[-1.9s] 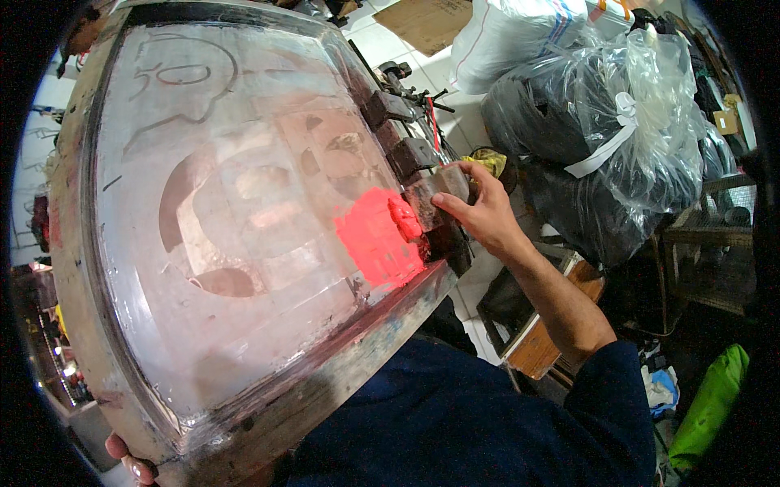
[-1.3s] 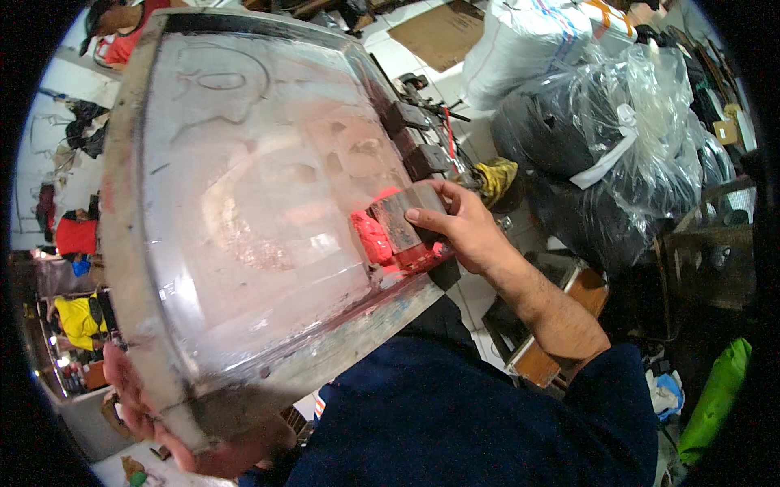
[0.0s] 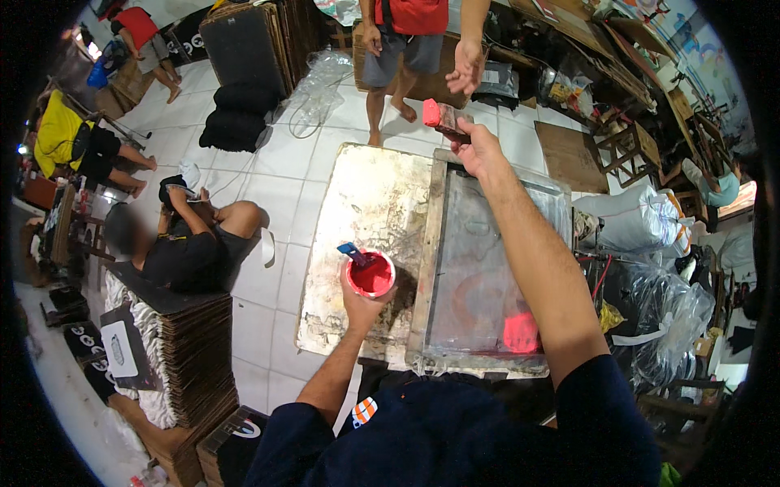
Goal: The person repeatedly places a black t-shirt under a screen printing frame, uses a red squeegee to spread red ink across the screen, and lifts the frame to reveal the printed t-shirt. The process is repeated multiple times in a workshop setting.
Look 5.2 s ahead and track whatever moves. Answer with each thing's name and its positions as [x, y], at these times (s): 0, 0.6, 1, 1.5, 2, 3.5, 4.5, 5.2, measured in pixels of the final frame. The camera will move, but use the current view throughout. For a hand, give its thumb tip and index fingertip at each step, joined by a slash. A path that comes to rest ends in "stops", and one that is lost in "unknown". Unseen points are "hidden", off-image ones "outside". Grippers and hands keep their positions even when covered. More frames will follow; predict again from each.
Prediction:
wooden squeegee with red ink: [447, 122] [452, 78] [452, 78] hidden hidden hidden hidden hidden
red ink tub with blue spatula: [369, 278] [367, 182] [397, 180] [397, 180] hidden hidden hidden hidden
orange cleaning rag: hidden hidden hidden hidden hidden hidden [554, 323] [606, 350]
left hand: [394, 287]/[351, 261] [386, 202]/[349, 172] [359, 288]/[345, 269] [515, 321]/[517, 299] [585, 297]/[584, 287] [573, 295]/[572, 282] [584, 306]/[587, 299] [520, 384]/[528, 364]
right hand: [458, 118]/[456, 120] [462, 110]/[456, 116] [577, 359]/[583, 356] [491, 397]/[490, 396] [528, 345]/[525, 347] [538, 299]/[539, 300] [562, 323]/[556, 317] [613, 355]/[611, 343]

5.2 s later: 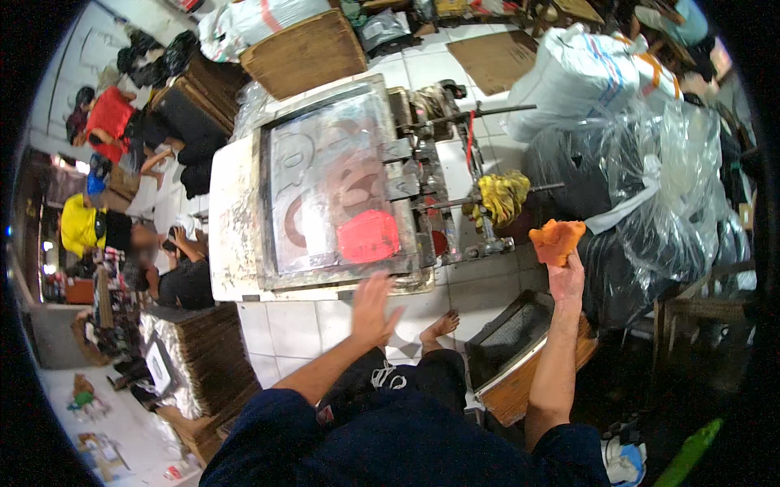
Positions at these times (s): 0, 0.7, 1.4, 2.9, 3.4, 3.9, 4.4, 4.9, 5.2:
orange cleaning rag: [556, 241] [366, 212] [398, 225] [403, 243] [410, 248] [403, 251] [385, 256] [363, 249] [359, 237]
left hand: [398, 304]/[387, 275] [246, 260]/[238, 275] unknown
right hand: [569, 244]/[562, 228] [366, 219]/[368, 207] [387, 236]/[392, 230] [398, 251]/[408, 252] [403, 253]/[418, 252] [403, 248]/[406, 241] [397, 259]/[386, 243] [376, 248]/[365, 236] [373, 240]/[364, 231]

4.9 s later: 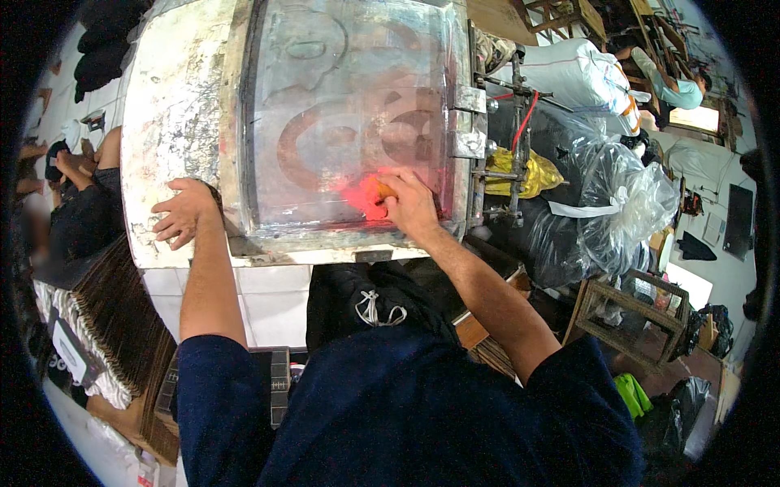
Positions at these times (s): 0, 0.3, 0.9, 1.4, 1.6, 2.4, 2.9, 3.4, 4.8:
orange cleaning rag: [379, 195] [375, 178] [421, 173] [412, 172] [392, 176] [396, 169] [387, 191] [377, 187] [420, 176]
right hand: [397, 197]/[385, 179] [396, 186]/[387, 174] [420, 186]/[414, 170] [408, 184]/[408, 167] [392, 189]/[384, 171] [398, 181]/[397, 162] [399, 198]/[385, 189] [387, 199]/[377, 187] [411, 178]/[399, 167]

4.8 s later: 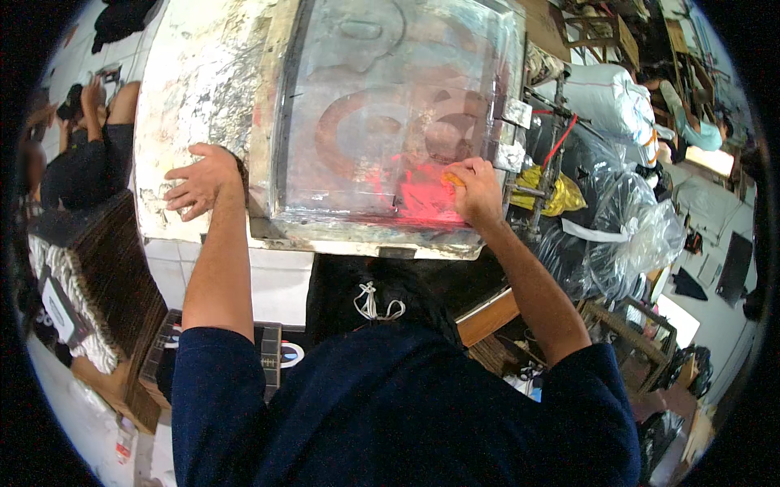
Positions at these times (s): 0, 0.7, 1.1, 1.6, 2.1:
orange cleaning rag: [453, 179] [422, 172] [421, 176] [390, 199] [431, 170]
right hand: [444, 179]/[434, 166] [434, 179]/[430, 169] [427, 178]/[422, 166] [398, 194]/[387, 185] [420, 186]/[414, 177]

